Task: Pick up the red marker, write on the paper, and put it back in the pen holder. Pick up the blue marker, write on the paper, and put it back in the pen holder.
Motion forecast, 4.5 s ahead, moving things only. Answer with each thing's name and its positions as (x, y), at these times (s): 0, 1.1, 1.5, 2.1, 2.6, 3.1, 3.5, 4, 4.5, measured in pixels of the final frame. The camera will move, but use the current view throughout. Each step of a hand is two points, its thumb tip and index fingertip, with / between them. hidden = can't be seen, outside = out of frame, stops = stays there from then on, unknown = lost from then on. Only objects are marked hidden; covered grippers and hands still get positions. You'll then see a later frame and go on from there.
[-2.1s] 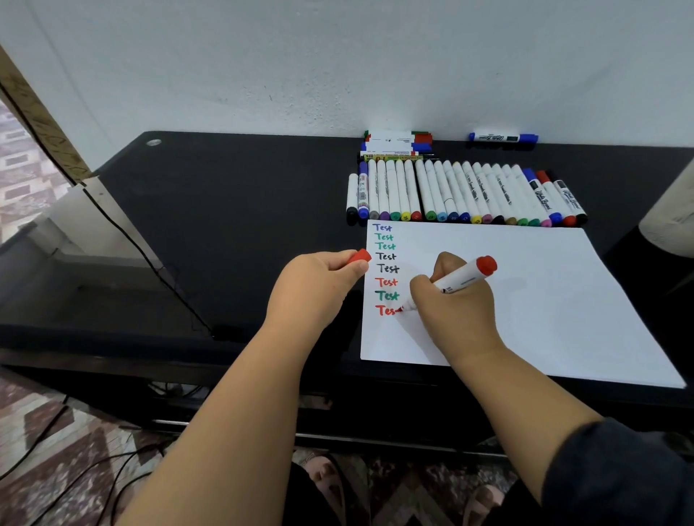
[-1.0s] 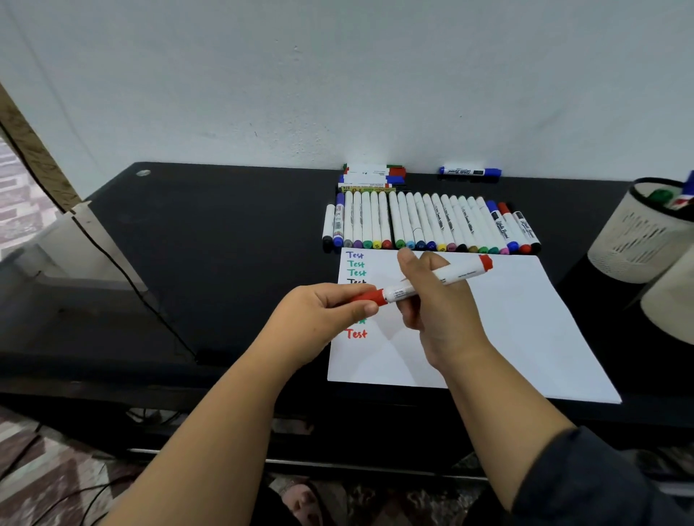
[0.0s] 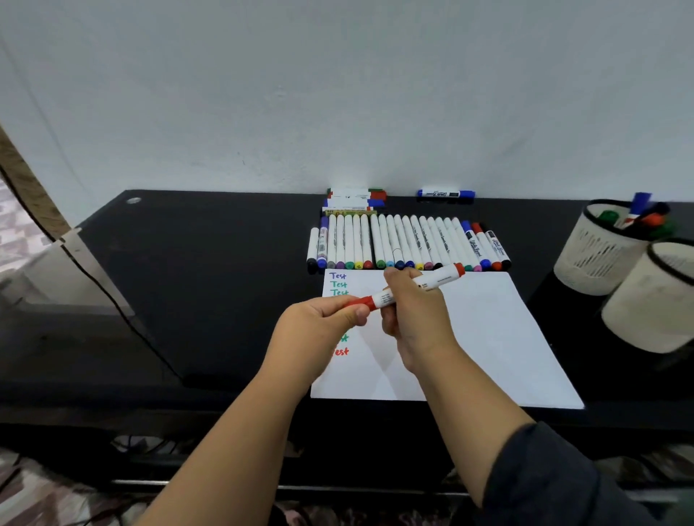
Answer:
white marker with red end: (412, 285) (627, 186) (616, 189) (609, 197) hidden hidden hidden hidden hidden
red marker cap: (361, 305) (622, 187) (618, 173) (609, 190) hidden hidden hidden hidden hidden
left hand: (367, 301)/(371, 300) (494, 213)/(471, 202) (456, 233)/(437, 212) (450, 238)/(431, 219) (435, 233)/(418, 210) (434, 236)/(420, 212) stops
right hand: (383, 269)/(383, 276) (608, 193)/(604, 184) (595, 195)/(606, 179) (577, 202)/(592, 202) (569, 180)/(581, 189) (469, 192)/(471, 184) (441, 199)/(441, 187) (449, 199)/(442, 190) (449, 197)/(447, 186)

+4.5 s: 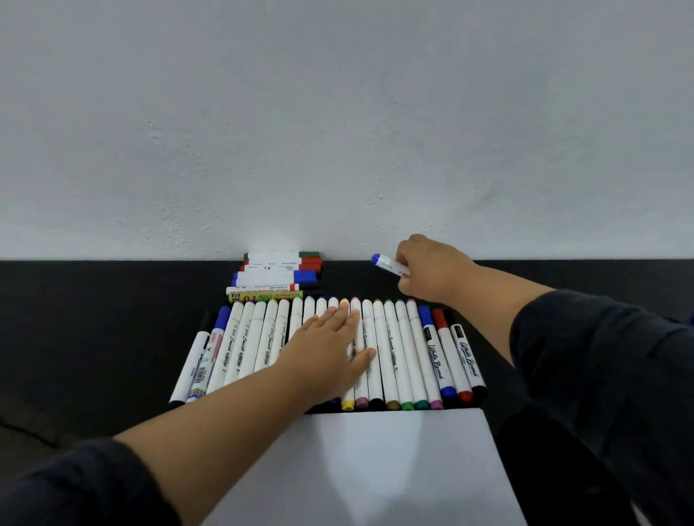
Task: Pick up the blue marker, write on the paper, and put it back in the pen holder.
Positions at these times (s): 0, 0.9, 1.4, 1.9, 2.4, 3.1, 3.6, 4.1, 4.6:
white marker with blue end: (399, 269) (305, 387) (266, 500) outside (263, 525) (323, 478) outside outside outside
blue marker cap: hidden (271, 488) outside outside outside outside outside stops
left hand: (372, 345)/(356, 300) outside outside outside outside outside outside outside outside
right hand: (398, 278)/(395, 258) (271, 415)/(265, 435) outside outside outside outside outside outside outside

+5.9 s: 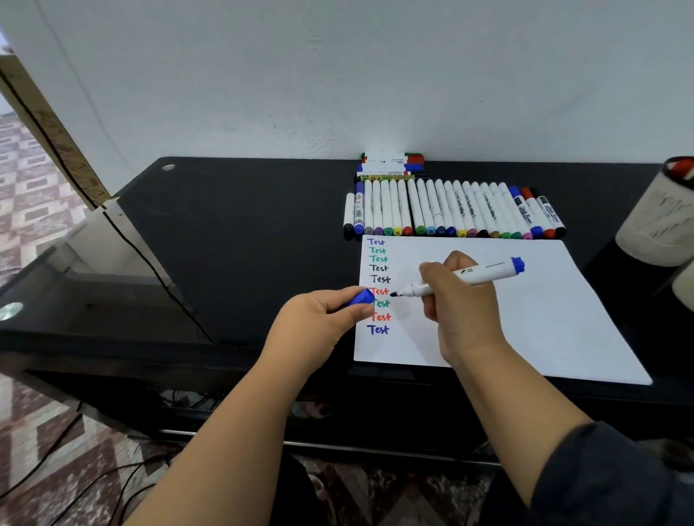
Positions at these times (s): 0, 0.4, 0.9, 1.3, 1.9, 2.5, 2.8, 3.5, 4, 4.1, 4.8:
white marker with blue end: (458, 279) (439, 283) (444, 278) (436, 276) (460, 260) outside outside outside hidden hidden hidden
blue marker cap: (362, 298) (382, 309) (390, 297) (386, 294) (420, 280) outside outside outside hidden hidden hidden
left hand: (370, 300)/(365, 280) (389, 311)/(387, 286) (391, 301)/(396, 289) (388, 297)/(389, 283) (414, 271)/(412, 267) (630, 164)/(602, 159) (555, 204)/(527, 186) (517, 216)/(499, 195) (516, 209)/(498, 191) (506, 204)/(491, 187) (391, 212)/(382, 185)
right hand: (423, 269)/(450, 282) (397, 267)/(419, 283) (415, 257)/(424, 279) (413, 266)/(416, 275) (451, 255)/(463, 220) (667, 175)/(655, 151) outside outside (680, 135)/(683, 144) (657, 127)/(658, 131) (420, 161)/(418, 159)

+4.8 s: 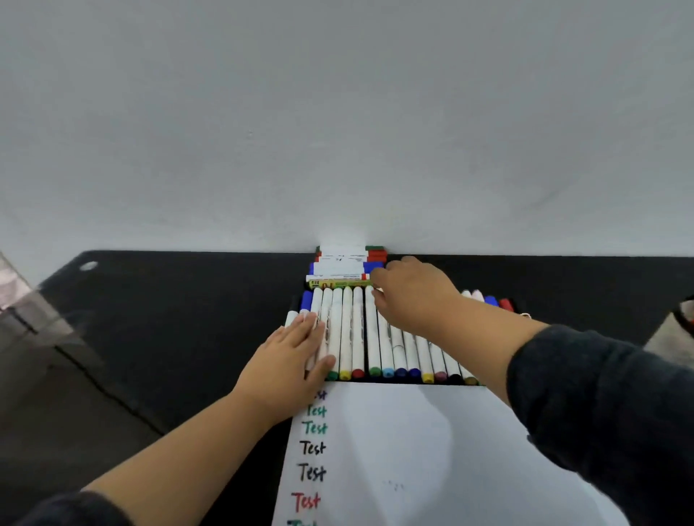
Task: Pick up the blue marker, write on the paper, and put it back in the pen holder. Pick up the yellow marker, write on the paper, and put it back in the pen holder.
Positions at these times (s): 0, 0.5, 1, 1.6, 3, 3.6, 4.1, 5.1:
yellow marker with black end: (342, 283) (342, 283) (336, 283) (337, 278) (345, 505) (331, 516) (390, 492) outside
left hand: (336, 348)/(327, 306) (335, 348)/(327, 304) (335, 346)/(327, 303) (335, 347)/(327, 304) outside outside outside outside/(236, 493)
right hand: (370, 281)/(370, 273) (354, 274)/(347, 273) (360, 270)/(357, 278) (357, 274)/(352, 271) (330, 473)/(320, 514) (306, 486)/(295, 513) (353, 466)/(355, 507) outside

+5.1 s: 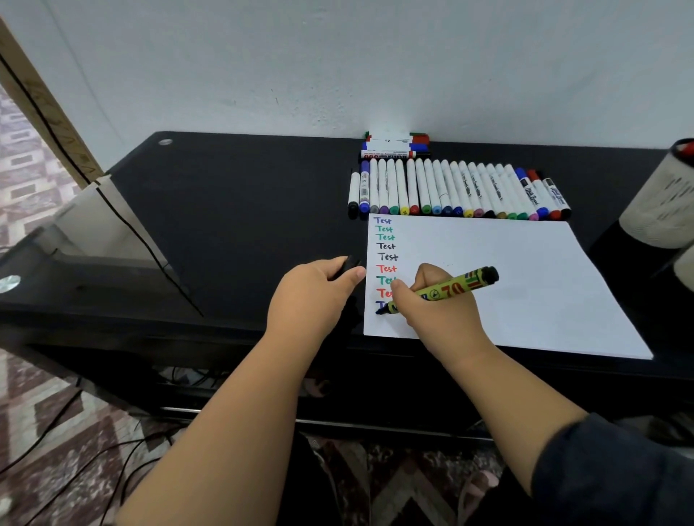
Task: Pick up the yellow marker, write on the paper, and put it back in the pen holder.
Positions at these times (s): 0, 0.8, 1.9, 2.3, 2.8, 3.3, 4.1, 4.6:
yellow marker with black end: (439, 292) (451, 288) (464, 280) (455, 285) (462, 284) (459, 284) (480, 275) (473, 265)
black marker cap: (348, 266) (350, 267) (347, 265) (347, 266) (347, 267) (347, 268) (348, 274) (391, 292)
left hand: (360, 261)/(348, 249) (361, 263)/(349, 252) (357, 261)/(344, 250) (357, 262)/(346, 250) (356, 263)/(346, 252) (357, 264)/(346, 252) (360, 273)/(351, 254) (404, 300)/(404, 271)
right hand: (393, 274)/(418, 296) (411, 280)/(435, 292) (408, 265)/(438, 283) (415, 282)/(439, 290) (421, 283)/(444, 289) (421, 287)/(444, 290) (433, 273)/(463, 282) (422, 256)/(456, 272)

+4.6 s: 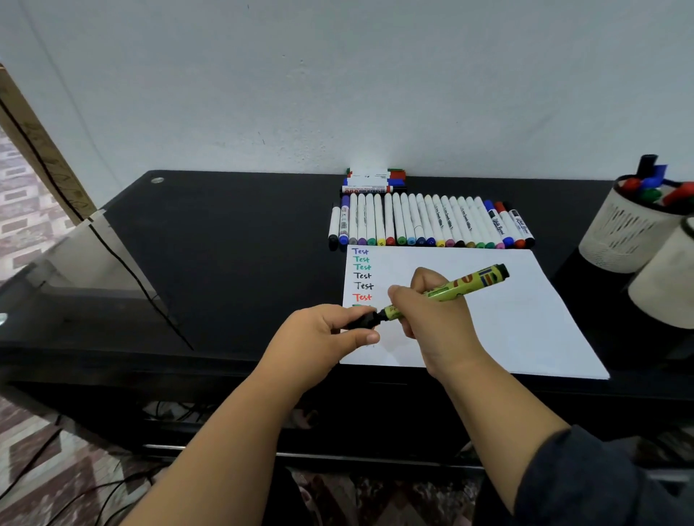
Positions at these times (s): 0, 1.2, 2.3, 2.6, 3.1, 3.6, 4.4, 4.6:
yellow marker with black end: (436, 295) (426, 286) (623, 175) (676, 157) (692, 134) (674, 147) hidden hidden
black marker cap: (363, 321) (369, 305) (616, 176) (693, 158) outside outside hidden hidden
left hand: (374, 328)/(375, 301) (382, 308)/(387, 299) (539, 182)/(519, 184) (504, 226)/(481, 206) (493, 237)/(475, 212) stops
right hand: (391, 287)/(420, 302) (401, 274)/(410, 286) (623, 175)/(615, 155) (670, 159)/(664, 148) (684, 129)/(685, 128) (665, 139)/(672, 143) (628, 166)/(616, 164) (631, 166)/(615, 164)

